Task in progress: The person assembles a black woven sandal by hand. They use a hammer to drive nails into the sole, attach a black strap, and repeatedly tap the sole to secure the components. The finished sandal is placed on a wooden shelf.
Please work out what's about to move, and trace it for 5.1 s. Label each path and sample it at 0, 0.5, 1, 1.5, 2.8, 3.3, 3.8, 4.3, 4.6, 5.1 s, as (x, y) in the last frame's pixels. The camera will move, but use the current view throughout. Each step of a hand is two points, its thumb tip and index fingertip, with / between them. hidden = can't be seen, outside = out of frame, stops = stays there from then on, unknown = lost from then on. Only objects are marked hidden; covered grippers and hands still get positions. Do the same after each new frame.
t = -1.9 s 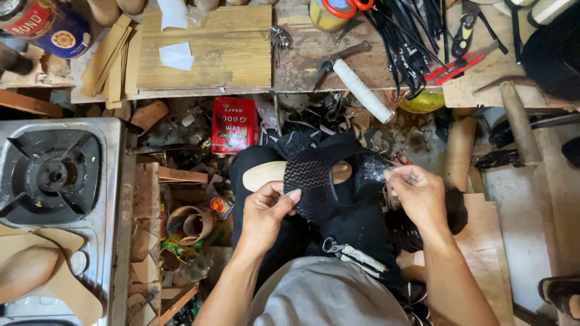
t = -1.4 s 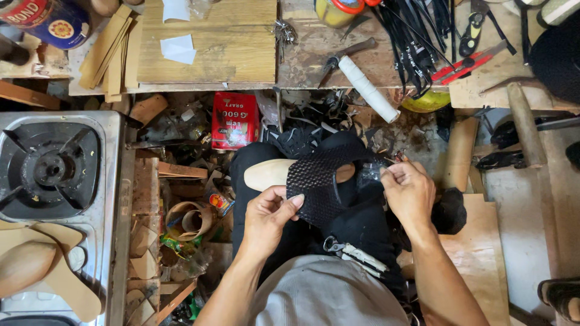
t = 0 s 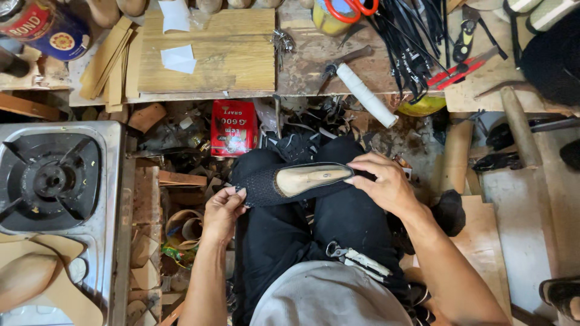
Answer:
black woven shoe upper: (292, 185) (291, 181) (287, 188) (299, 188) (298, 198) (309, 194) (317, 198) (340, 191) (322, 223) (293, 225)
wooden shoe last with tan insole: (303, 181) (301, 175) (306, 187) (327, 197) (323, 201) (330, 193) (352, 197) (347, 237) (327, 258) (286, 252)
left hand: (243, 190)/(242, 190) (246, 180)/(242, 185) (236, 198)/(234, 200) (236, 211)/(233, 214) (242, 212)/(241, 214) (261, 203)/(258, 208) (282, 214)/(282, 216) (314, 223)/(292, 175) (319, 216)/(321, 190) (283, 201)/(284, 194)
right hand: (351, 182)/(351, 167) (348, 179)/(351, 164) (354, 192)/(352, 174) (370, 197)/(366, 177) (387, 175)/(379, 166) (380, 174)/(377, 165) (312, 225)/(316, 210) (351, 212)/(362, 187) (326, 222)/(322, 202) (330, 258)/(338, 240)

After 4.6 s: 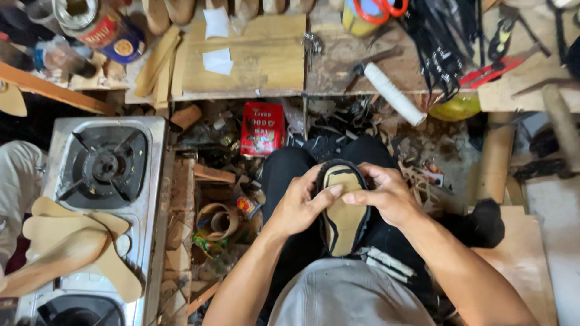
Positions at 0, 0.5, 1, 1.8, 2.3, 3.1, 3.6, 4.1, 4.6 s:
black woven shoe upper: (343, 199) (315, 205) (314, 221) (337, 241) (325, 230) (325, 228) (324, 224) (313, 197) (318, 224)
wooden shoe last with tan insole: (344, 208) (315, 212) (314, 224) (335, 247) (325, 236) (325, 235) (324, 230) (316, 199) (317, 210)
lasting pliers with white-wrapped handles: (384, 261) (384, 261) (405, 243) (373, 226) (351, 224) (342, 223) (341, 226) (372, 290) (372, 290)
left hand: (340, 189)/(342, 168) (306, 180)/(308, 176) (306, 192)/(308, 186) (337, 230)/(332, 205) (325, 219)/(325, 193) (319, 217)/(319, 192) (315, 209)/(313, 181) (278, 189)/(265, 161) (281, 202)/(286, 189)
right hand: (347, 199)/(344, 181) (350, 239)/(359, 223) (386, 256)/(389, 225) (358, 235)/(373, 244) (344, 228)/(352, 232) (335, 221)/(344, 226) (348, 230)/(357, 229) (381, 222)/(360, 217) (340, 247)/(351, 211)

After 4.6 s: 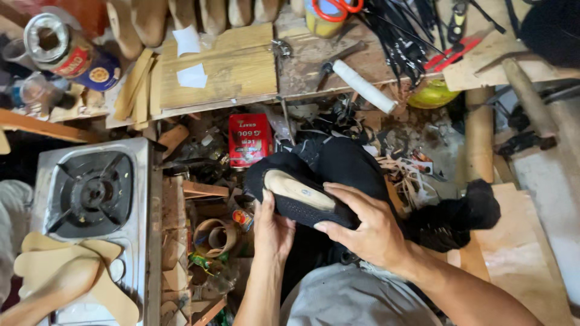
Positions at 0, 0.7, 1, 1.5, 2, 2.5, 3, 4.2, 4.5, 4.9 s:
black woven shoe upper: (304, 206) (313, 215) (314, 216) (296, 203) (282, 195) (318, 226) (320, 227) (324, 228) (301, 198) (319, 176)
wooden shoe last with tan insole: (301, 193) (307, 196) (308, 195) (298, 194) (291, 201) (320, 251) (323, 253) (329, 258) (316, 211) (319, 176)
lasting pliers with white-wrapped handles: (370, 267) (370, 267) (370, 267) (370, 267) (370, 267) (370, 267) (370, 267) (370, 267) (370, 267) (366, 251)
left hand: (264, 191)/(270, 179) (278, 193)/(296, 189) (281, 193)/(298, 187) (266, 192)/(274, 182) (261, 197)/(265, 184) (295, 235)/(305, 216) (286, 231)/(286, 222) (284, 219)/(347, 217) (276, 198)/(291, 179) (349, 190)/(337, 162)
right hand: (327, 224)/(333, 186) (331, 237)/(319, 210) (331, 234)/(325, 213) (337, 229)/(336, 199) (329, 246)/(342, 226) (360, 241)/(353, 221) (350, 216)/(352, 212) (348, 213)/(341, 215) (352, 237)/(353, 227) (366, 269)/(359, 251)

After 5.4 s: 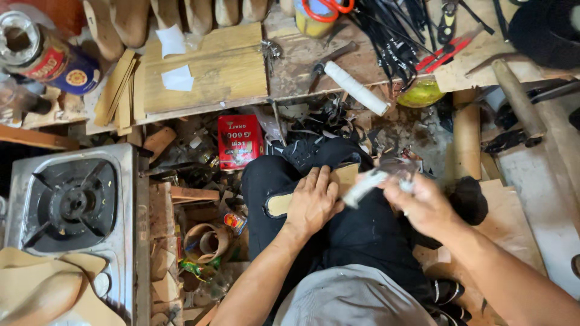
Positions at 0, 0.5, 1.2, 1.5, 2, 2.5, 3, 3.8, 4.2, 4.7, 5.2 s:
black woven shoe upper: (314, 188) (306, 196) (309, 189) (314, 191) (319, 191) (321, 202) (320, 182) (307, 220) (310, 225) (307, 213) (310, 212)
wooden shoe last with tan insole: (314, 190) (306, 197) (309, 193) (314, 194) (319, 193) (321, 204) (323, 187) (299, 211) (301, 219) (299, 207) (302, 207)
lasting pliers with white-wrapped handles: (382, 181) (343, 198) (345, 181) (361, 183) (375, 186) (379, 219) (375, 247) outside outside (266, 307) (290, 292)
left hand: (344, 204)/(331, 183) (337, 205)/(326, 189) (339, 200)/(328, 185) (343, 202)/(335, 183) (344, 204)/(336, 185) (352, 213)/(339, 195) (312, 184)/(297, 166) (286, 255)/(278, 245) (286, 262)/(278, 251) (286, 239)/(284, 221) (291, 240)/(288, 220)
right hand: (388, 188)/(382, 168) (353, 199)/(352, 200) (353, 194)/(359, 192) (360, 193)/(365, 195) (360, 189)/(356, 191) (364, 204)/(368, 216) (370, 216)/(358, 214) (316, 268)/(310, 254) (312, 272)/(309, 252) (316, 258)/(311, 239) (325, 250)/(320, 233)

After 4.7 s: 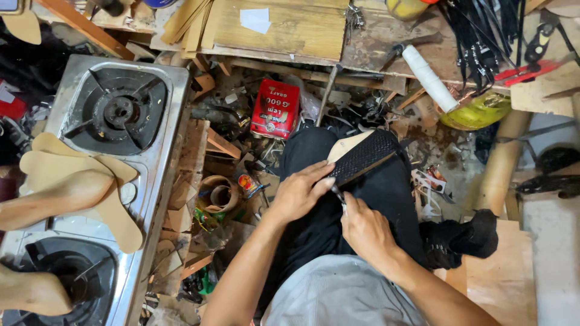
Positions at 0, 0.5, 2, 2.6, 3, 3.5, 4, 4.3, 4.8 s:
black woven shoe upper: (358, 163) (360, 164) (357, 143) (371, 165) (367, 162) (355, 155) (356, 163) (373, 177) (340, 167)
wooden shoe last with tan insole: (352, 156) (354, 157) (359, 150) (373, 173) (379, 155) (373, 153) (359, 170) (379, 179) (342, 169)
lasting pliers with white-wrapped handles: (343, 201) (360, 202) (365, 179) (436, 172) (441, 178) (435, 187) (405, 180) (410, 186) (391, 152)
left hand: (329, 183)/(331, 166) (332, 186)/(335, 167) (332, 164)/(332, 149) (333, 178)/(336, 159) (331, 144)/(324, 121) (316, 142)/(327, 130) (364, 153)/(352, 136) (390, 177)/(379, 136) (346, 155)/(345, 135)
right hand: (349, 212)/(348, 194) (359, 209)/(355, 194) (358, 183)/(358, 184) (431, 156)/(417, 161) (408, 180)/(417, 168) (403, 184)/(417, 174) (400, 192)/(394, 192) (409, 190)/(405, 191) (384, 156)/(383, 147)

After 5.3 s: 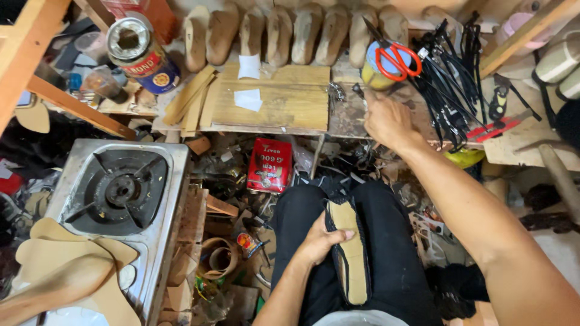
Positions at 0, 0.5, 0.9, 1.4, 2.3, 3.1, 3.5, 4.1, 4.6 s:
black woven shoe upper: (345, 243) (355, 248) (384, 267) (375, 266) (382, 273) stops
wooden shoe last with tan insole: (348, 249) (359, 250) (391, 270) (384, 268) (389, 274) stops
lasting pliers with white-wrapped handles: (366, 101) (397, 217) (413, 234) (414, 248) (423, 248) (425, 252) (410, 252) (424, 251) (411, 256)
left hand: (350, 235)/(347, 209) (364, 232)/(354, 205) (400, 250)/(388, 212) (388, 236)/(381, 211) (402, 239)/(390, 213) (403, 240)/(393, 213) (392, 227)/(393, 214) (398, 232)/(395, 213) (396, 229)/(397, 218)
right hand: (366, 107)/(363, 84) (390, 218)/(387, 207) (433, 246)/(409, 222) (414, 261)/(405, 235) (429, 262)/(415, 233) (433, 265)/(422, 237) (408, 265)/(411, 234) (422, 260)/(418, 231) (409, 266)/(414, 236)

